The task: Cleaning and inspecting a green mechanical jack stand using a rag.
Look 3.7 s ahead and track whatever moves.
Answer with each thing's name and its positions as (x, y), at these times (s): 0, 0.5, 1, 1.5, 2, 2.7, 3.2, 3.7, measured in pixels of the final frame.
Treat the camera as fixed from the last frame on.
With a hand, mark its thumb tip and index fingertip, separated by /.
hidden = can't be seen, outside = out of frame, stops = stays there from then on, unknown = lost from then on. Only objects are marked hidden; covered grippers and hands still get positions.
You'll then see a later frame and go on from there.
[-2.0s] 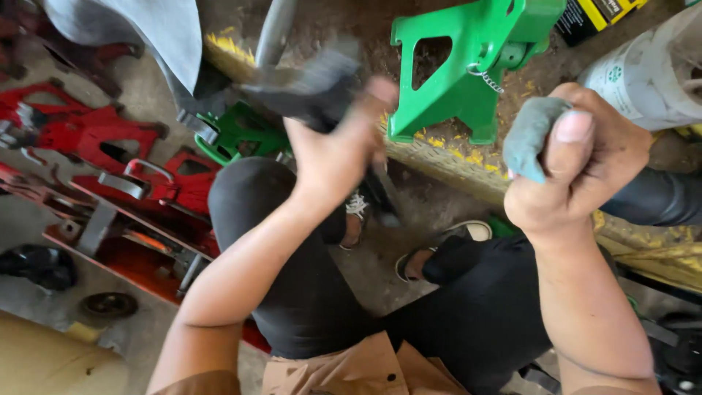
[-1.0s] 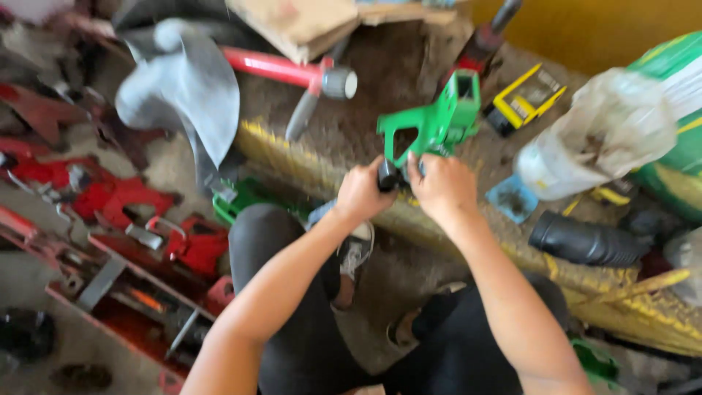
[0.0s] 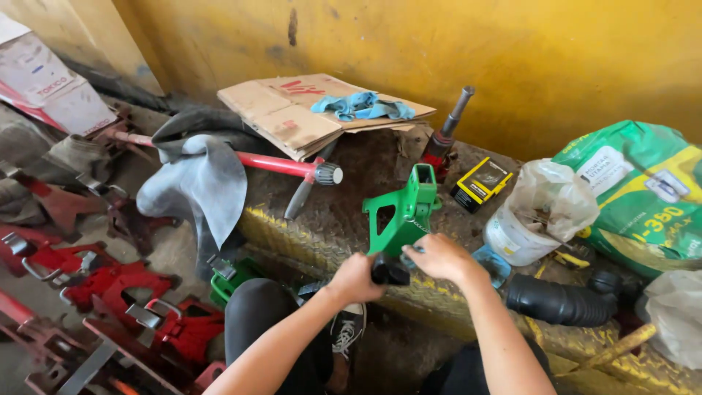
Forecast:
green jack stand: (404, 214) (404, 214) (404, 214) (404, 214) (404, 214) (413, 213) (413, 217) (422, 204)
blue-grey rag: (412, 255) (465, 232) (464, 218) (462, 218) (481, 192) (457, 194) (483, 213) (518, 202)
black toothed ratchet bar: (389, 272) (412, 278) (433, 255) (433, 260) (450, 247) stops
left hand: (383, 286)/(382, 265) (451, 257)/(438, 249) (461, 234)/(445, 226) (443, 223)/(436, 216) (454, 234)/(460, 217) (444, 190)/(428, 161) (442, 190)/(428, 172) (400, 156)/(396, 160)
right hand: (406, 246)/(414, 253) (463, 219)/(473, 232) (466, 208)/(471, 219) (465, 209)/(469, 222) (483, 190)/(488, 200) (450, 189)/(456, 185) (487, 215)/(493, 213) (518, 198)/(527, 196)

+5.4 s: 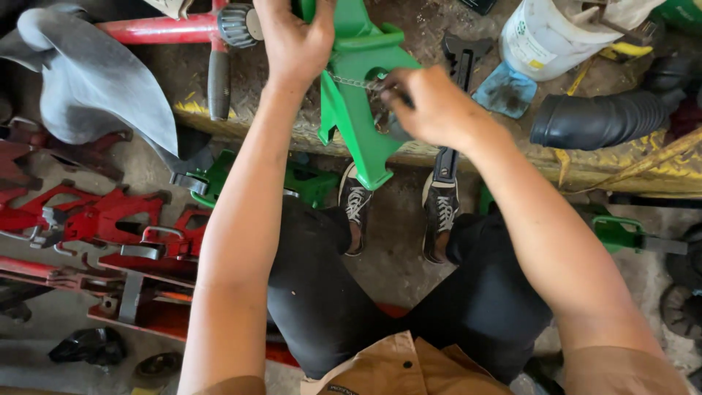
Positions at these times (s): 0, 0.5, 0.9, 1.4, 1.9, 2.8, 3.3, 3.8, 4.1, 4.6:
green jack stand: (360, 71) (368, 65) (374, 60) stops
blue-grey rag: (395, 110) (444, 115) (445, 137) (462, 151) (416, 138) (418, 142) (427, 125) (428, 131) (451, 109) (430, 139)
metal locking pin on chain: (378, 86) (431, 84) (414, 124) (426, 150) (415, 163) (397, 137) (403, 140) (398, 136) (393, 125) (393, 152)
right hand: (382, 100)/(380, 92) (425, 92)/(431, 78) (419, 111)/(430, 118) (453, 102)/(434, 124) (413, 151)/(409, 127) (432, 156)/(411, 131) (428, 135)/(421, 107) (426, 147)/(420, 124) (439, 131)/(438, 107) (429, 151)/(416, 121)

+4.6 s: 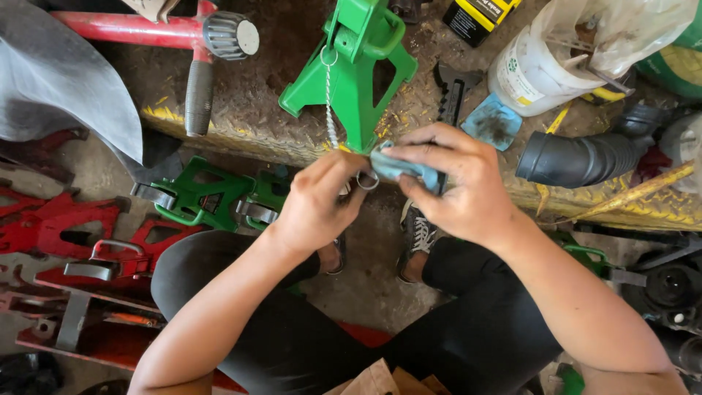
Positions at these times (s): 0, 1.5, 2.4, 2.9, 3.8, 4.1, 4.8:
green jack stand: (351, 66) (351, 66) (351, 66) (351, 66) (373, 70) (372, 69) (376, 78)
blue-grey rag: (404, 168) (415, 150) (367, 219) (416, 155) (416, 72) (437, 38) (416, 29)
metal locking pin on chain: (366, 176) (363, 182) (356, 179) (334, 140) (320, 140) stops
left hand: (362, 184)/(364, 163) (358, 164)/(353, 139) (359, 162)/(359, 154) (344, 162)/(349, 156) (384, 74)/outside (380, 38)/outside (374, 58)/outside
right hand: (402, 179)/(390, 150) (404, 166)/(403, 136) (380, 228)/(367, 206) (413, 165)/(406, 146) (395, 70)/(410, 49) (422, 37)/(437, 15) (400, 34)/(403, 2)

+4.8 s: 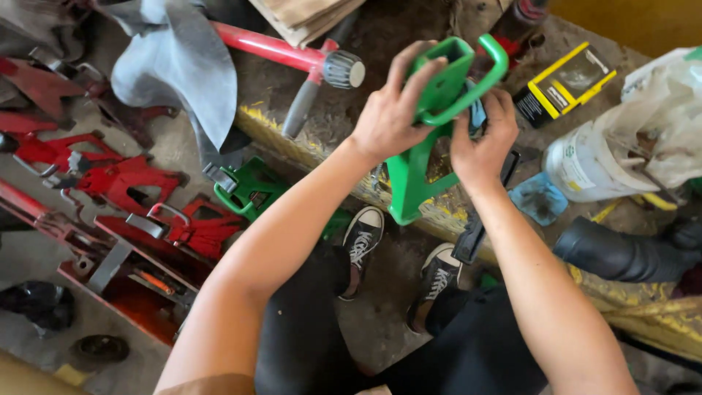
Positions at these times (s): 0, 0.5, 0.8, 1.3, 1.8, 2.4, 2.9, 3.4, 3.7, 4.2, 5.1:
green jack stand: (428, 137) (411, 133) (410, 131) (410, 140) (407, 144) (418, 139) (420, 137) (421, 135) (420, 136) (420, 138) (414, 137)
blue-grey rag: (476, 110) (441, 128) (428, 138) (445, 118) (433, 134) (414, 196) (442, 184) (473, 172) (478, 158) (462, 133) (440, 111)
left hand: (433, 121)/(442, 59) (459, 93)/(426, 33) (459, 84)/(419, 26) (455, 79)/(413, 23) (457, 89)/(418, 48) (460, 91)/(423, 64) unknown
right hand: (461, 109)/(472, 86) (437, 127)/(450, 103) (426, 145)/(432, 122) (433, 140)/(435, 113) (422, 154)/(422, 128) (419, 217)/(405, 192) (430, 204)/(429, 180) (471, 180)/(484, 153) (475, 159)/(488, 145) (457, 151)/(464, 130) (431, 142)/(436, 113)

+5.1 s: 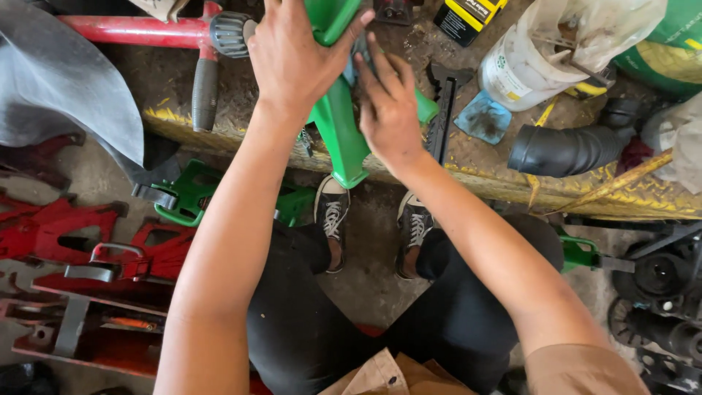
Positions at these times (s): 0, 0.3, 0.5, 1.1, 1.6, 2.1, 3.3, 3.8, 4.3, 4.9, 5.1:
green jack stand: (340, 93) (338, 94) (341, 94) (350, 96) (348, 102) (353, 105) (367, 99) (361, 102) (357, 101) (358, 98) (352, 89)
blue-grey rag: (359, 55) (365, 49) (357, 54) (375, 91) (350, 14) (346, 26) (424, 53) (407, 19) (451, 19) (410, 22) (412, 22)
left hand: (366, 18)/outside (364, 18)/outside (361, 19)/outside (379, 37)/outside (373, 33)/outside (363, 53)/outside (391, 83)/outside (386, 85)/(320, 1) (385, 83)/(318, 9) (387, 69)/(327, 17) (389, 51)/(332, 1)
right hand: (362, 93)/(354, 58) (376, 89)/(366, 55) (367, 90)/(356, 63) (367, 87)/(367, 69) (374, 40)/(375, 15) (370, 45)/(377, 9) (429, 22)/(403, 41) (410, 5)/(392, 15) (442, 20)/(448, 9) (406, 35)/outside (409, 31)/outside

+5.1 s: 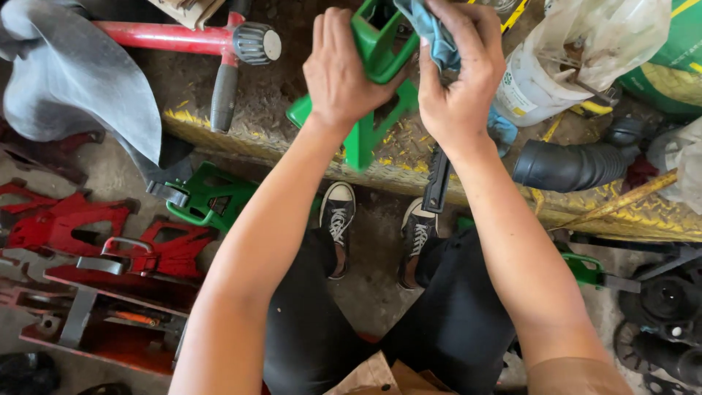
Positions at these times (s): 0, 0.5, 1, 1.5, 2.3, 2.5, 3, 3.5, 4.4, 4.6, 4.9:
green jack stand: (367, 93) (361, 94) (372, 92) (376, 94) (378, 86) (381, 84) (376, 87) (396, 103) (382, 135) stops
blue-grey rag: (431, 31) (435, 31) (456, 1) outside (404, 57) (423, 44) (438, 25) (463, 35) (401, 41) (396, 62) (386, 53)
left hand: (405, 58)/(354, 8) (404, 60)/(359, 20) (416, 84)/(370, 16) (412, 95)/(386, 22) (412, 98)/(391, 23) (413, 96)/(391, 21) (417, 80)/(406, 18) (435, 115)/(404, 50) (393, 73)/(374, 16) (360, 84)/(380, 51) (365, 107)/(334, 49)
right hand: (428, 39)/(435, 3) (421, 30)/(429, 6) (444, 5)/outside outside (407, 70)/(378, 66) (417, 69)/(390, 61) (428, 18)/(421, 5) (442, 36)/(456, 18) (430, 40)/(432, 28) (427, 36)/(405, 42) (421, 56)/(405, 44)

